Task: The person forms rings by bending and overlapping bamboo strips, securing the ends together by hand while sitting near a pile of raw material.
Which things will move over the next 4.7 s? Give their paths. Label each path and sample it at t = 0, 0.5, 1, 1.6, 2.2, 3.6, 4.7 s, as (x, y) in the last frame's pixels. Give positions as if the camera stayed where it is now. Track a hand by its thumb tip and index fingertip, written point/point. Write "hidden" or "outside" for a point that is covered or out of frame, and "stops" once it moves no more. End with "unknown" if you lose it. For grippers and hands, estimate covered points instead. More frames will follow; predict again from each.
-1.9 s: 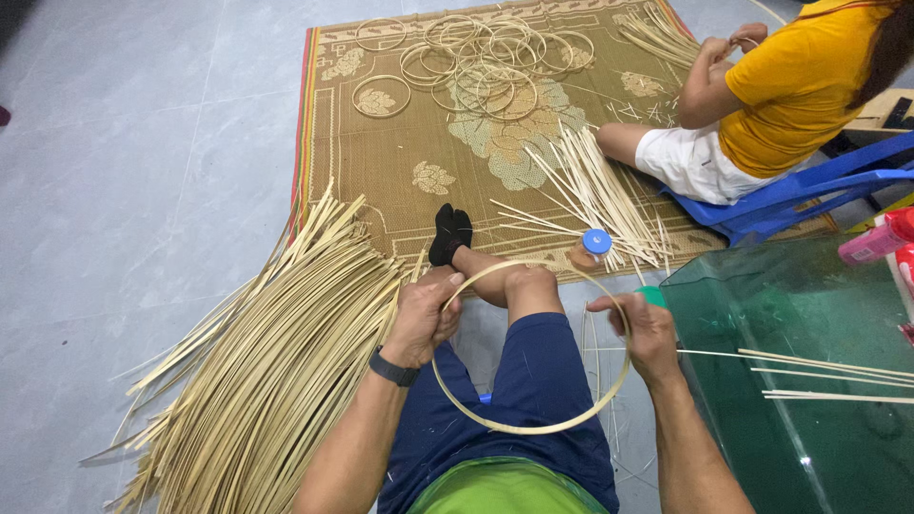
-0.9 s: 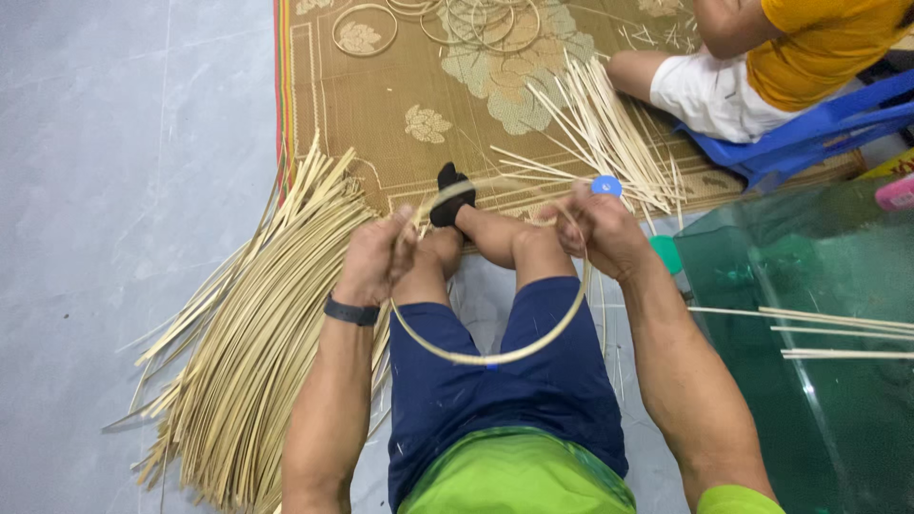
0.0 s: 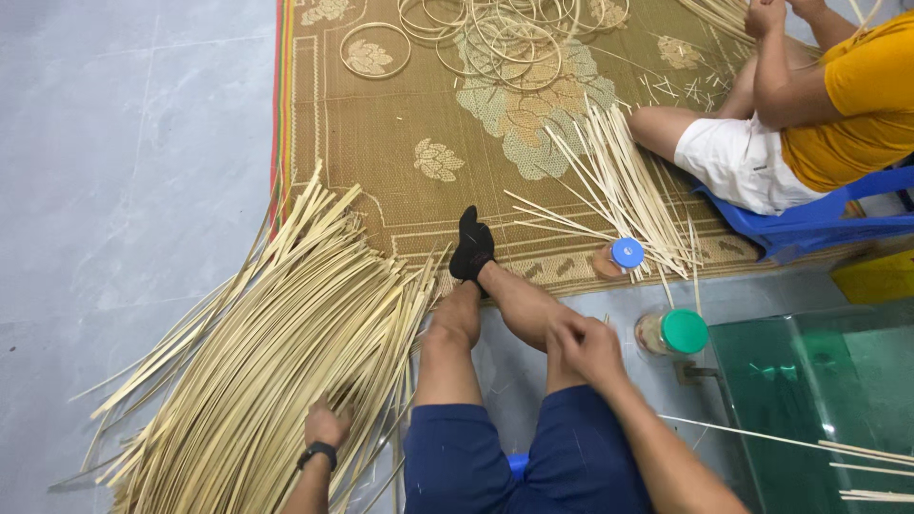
wide flat bamboo strip: hidden hidden (280, 423) (333, 471) (571, 441) (505, 445) (574, 410)
left hand: (358, 394)/(327, 381) (357, 412)/(356, 412) (303, 411)/(294, 406) (388, 447)/(395, 434) (223, 418)/(211, 414) (539, 409)/(534, 409) (522, 393)/(528, 404)
right hand: (556, 327)/(558, 320) (534, 361)/(542, 359) (533, 363)/(539, 360) (587, 339)/(579, 328) (808, 361)/(877, 333) (550, 416)/(551, 401) (652, 367)/(628, 367)

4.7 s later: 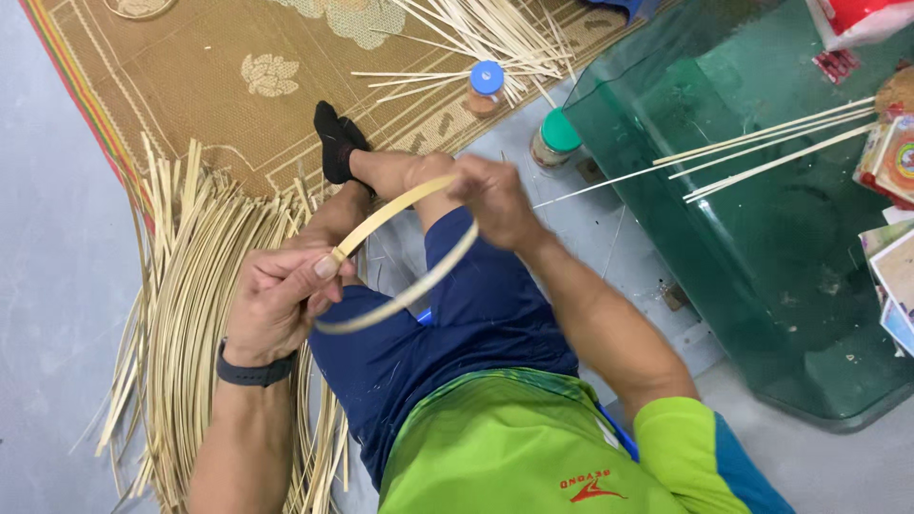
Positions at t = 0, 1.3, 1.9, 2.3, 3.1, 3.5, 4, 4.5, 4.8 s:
wide flat bamboo strip: (397, 254) (375, 165) (342, 194) (365, 203) (311, 223) (414, 235) (293, 229) (300, 217) (408, 231)
thin bamboo binding strip: (650, 170) (524, 190) (306, 234) (342, 266) (269, 280) (440, 268) (284, 245) (271, 422) (439, 240)
left hand: (323, 263)/(342, 269) (358, 238)/(372, 232) (358, 243)/(367, 233) (324, 235)/(343, 240) (353, 274)/(359, 268) (381, 299)/(395, 296) (340, 278)/(341, 274) (342, 275)/(342, 252) (390, 316)/(405, 313)
right hand: (453, 177)/(457, 189) (392, 238)/(397, 236) (363, 212)/(358, 196) (381, 263)/(388, 269) (318, 286)/(308, 287) (362, 231)/(350, 219) (321, 288)/(311, 278) (331, 326)/(320, 325) (369, 272)/(369, 281)

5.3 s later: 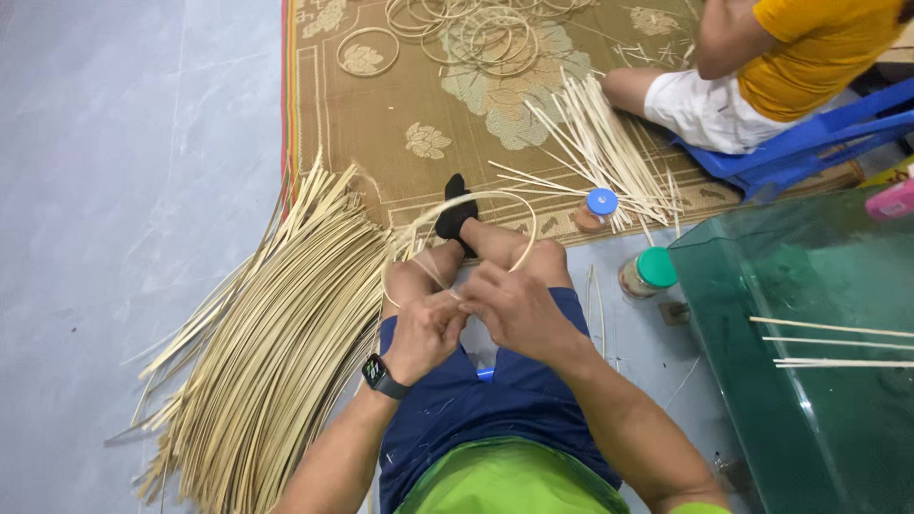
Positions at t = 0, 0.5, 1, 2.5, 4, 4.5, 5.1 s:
wide flat bamboo strip: (460, 248) (543, 301) (458, 255) (413, 362) (465, 224) (356, 171) (497, 342)
thin bamboo binding strip: (431, 271) (482, 302) (400, 395) (454, 286) (451, 386) (413, 360) (372, 331)
left hand: (466, 309)/(476, 299) (499, 360)/(508, 363) (426, 304)/(435, 288) (442, 277)/(454, 278) (452, 262)/(447, 245) (427, 274)/(426, 276) (448, 286)/(454, 282)
right hand: (462, 306)/(463, 295) (471, 264)/(458, 271) (448, 329)/(439, 326) (457, 273)/(459, 273) (465, 460)/(497, 456) (535, 380)/(545, 385) (477, 318)/(470, 265)

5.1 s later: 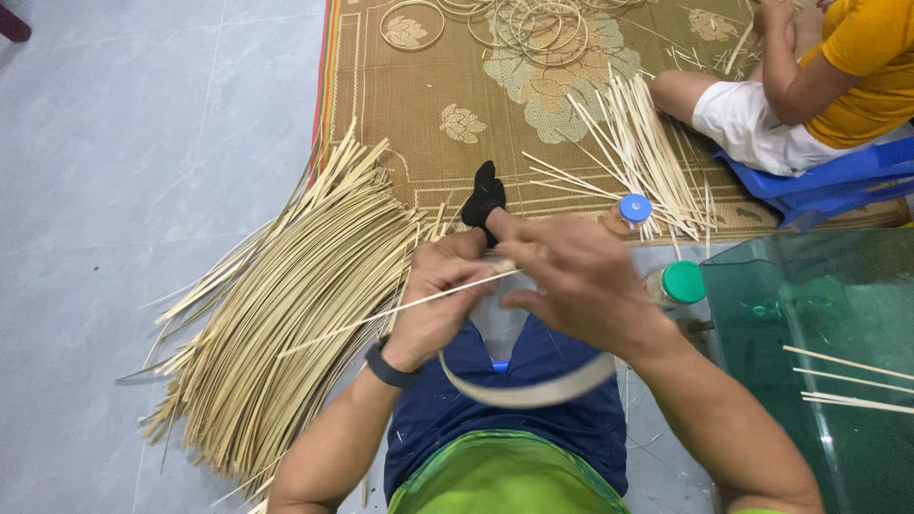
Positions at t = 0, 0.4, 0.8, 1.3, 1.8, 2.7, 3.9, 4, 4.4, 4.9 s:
wide flat bamboo strip: (526, 336) (542, 370) (544, 371) (520, 266) (517, 304) (467, 226) hidden hidden hidden hidden
thin bamboo binding strip: (400, 308) (568, 264) (527, 282) (611, 274) (613, 282) hidden (542, 310) (540, 309) (639, 319) (824, 339)
wide flat bamboo strip: hidden hidden hidden hidden hidden hidden hidden (376, 310) (392, 310) (578, 315)
left hand: (483, 272)/(488, 269) (482, 249)/(490, 285) (479, 258)/(480, 305) (426, 211)/(429, 239) (448, 233)/(452, 264) (372, 233)/(392, 250) (391, 322)/(387, 314) (379, 310)/(367, 302) (380, 321)/(384, 317) (317, 356)/(320, 356)
right hand: (513, 309)/(515, 255) (487, 308)/(511, 299) (488, 299)/(512, 297) (625, 214)/(594, 227) (575, 215)/(571, 244) (553, 221)/(543, 221) (587, 291)/(594, 295) (588, 291)/(595, 300) (578, 273)/(579, 259) (823, 287)/(866, 291)

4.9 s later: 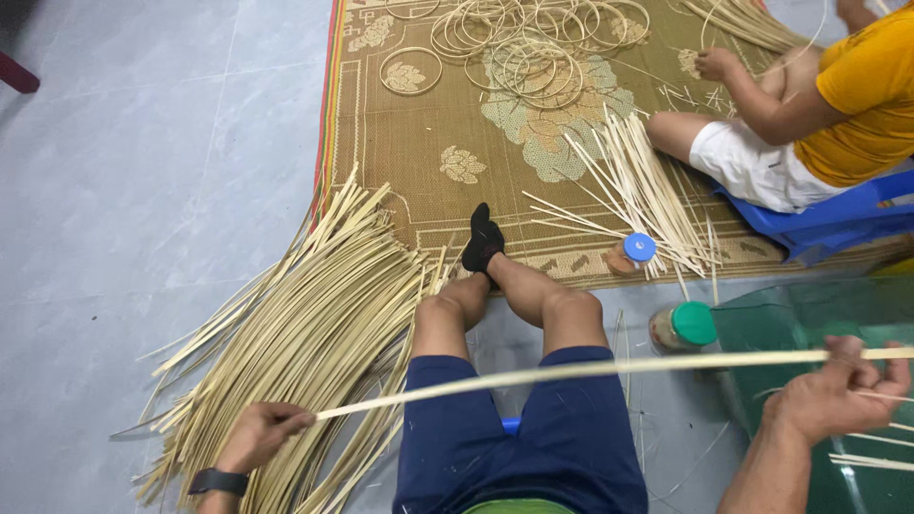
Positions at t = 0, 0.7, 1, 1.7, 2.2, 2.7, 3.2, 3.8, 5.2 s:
thin bamboo binding strip: (843, 393) (532, 407) (492, 446) (526, 380) (550, 333) (521, 314) (534, 325) (525, 316) (583, 342)
wide flat bamboo strip: (586, 368) (512, 441) (496, 411) (507, 337) (517, 231) (543, 261) (568, 287) (507, 322) (572, 355)
left hand: (315, 414)/(318, 413) (434, 307)/(452, 301) (496, 360)/(493, 375) (486, 328)/(496, 340) (494, 305)/(503, 293) (515, 316)/(518, 312) (516, 321)/(528, 324) (528, 348)/(527, 350) (515, 399)/(525, 399)
right hand: (837, 338)/(881, 342) (575, 353)/(559, 343) (553, 386)/(506, 381) (543, 396)/(587, 349) (624, 368)/(616, 372) (530, 327)/(532, 322) (544, 335)/(543, 332) (526, 342)/(533, 334) (528, 350)/(526, 338)

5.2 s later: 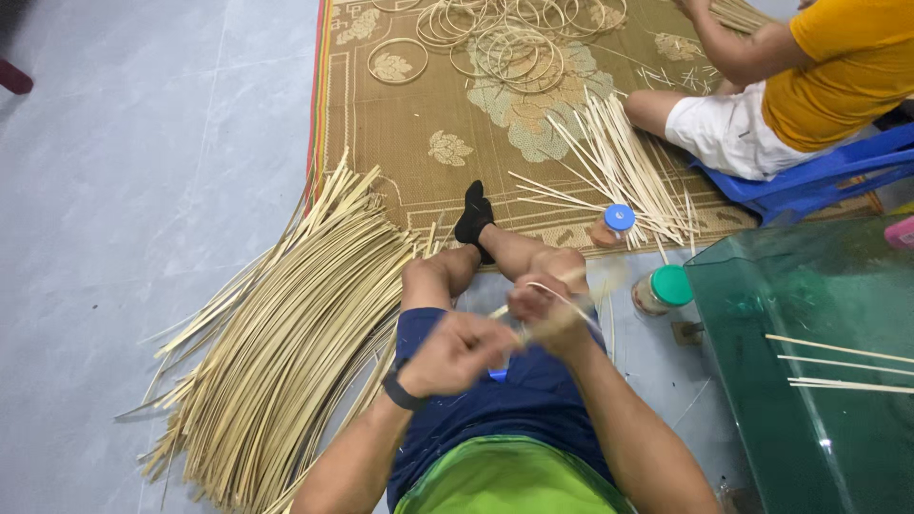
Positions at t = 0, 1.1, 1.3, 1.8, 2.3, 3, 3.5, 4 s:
thin bamboo binding strip: (564, 297) (494, 306) (408, 294) (449, 302) (405, 276) (404, 304) (484, 312) (457, 347)
wide flat bamboo strip: (554, 307) (558, 303) (469, 247) (504, 283) (459, 393) (438, 393) (479, 277) (515, 299)
left hand: (502, 350)/(512, 351) (518, 352)/(527, 350) (479, 318)/(491, 303) (449, 315)/(442, 299) (439, 325)/(442, 326) (449, 314)/(450, 336) (422, 270)/(425, 260) (466, 283)/(473, 276)
right hand: (513, 308)/(512, 297) (488, 285)/(480, 296) (489, 325)/(487, 296) (445, 306)/(438, 310) (451, 335)/(451, 334) (461, 327)/(465, 319) (562, 285)/(547, 297) (454, 373)/(479, 386)

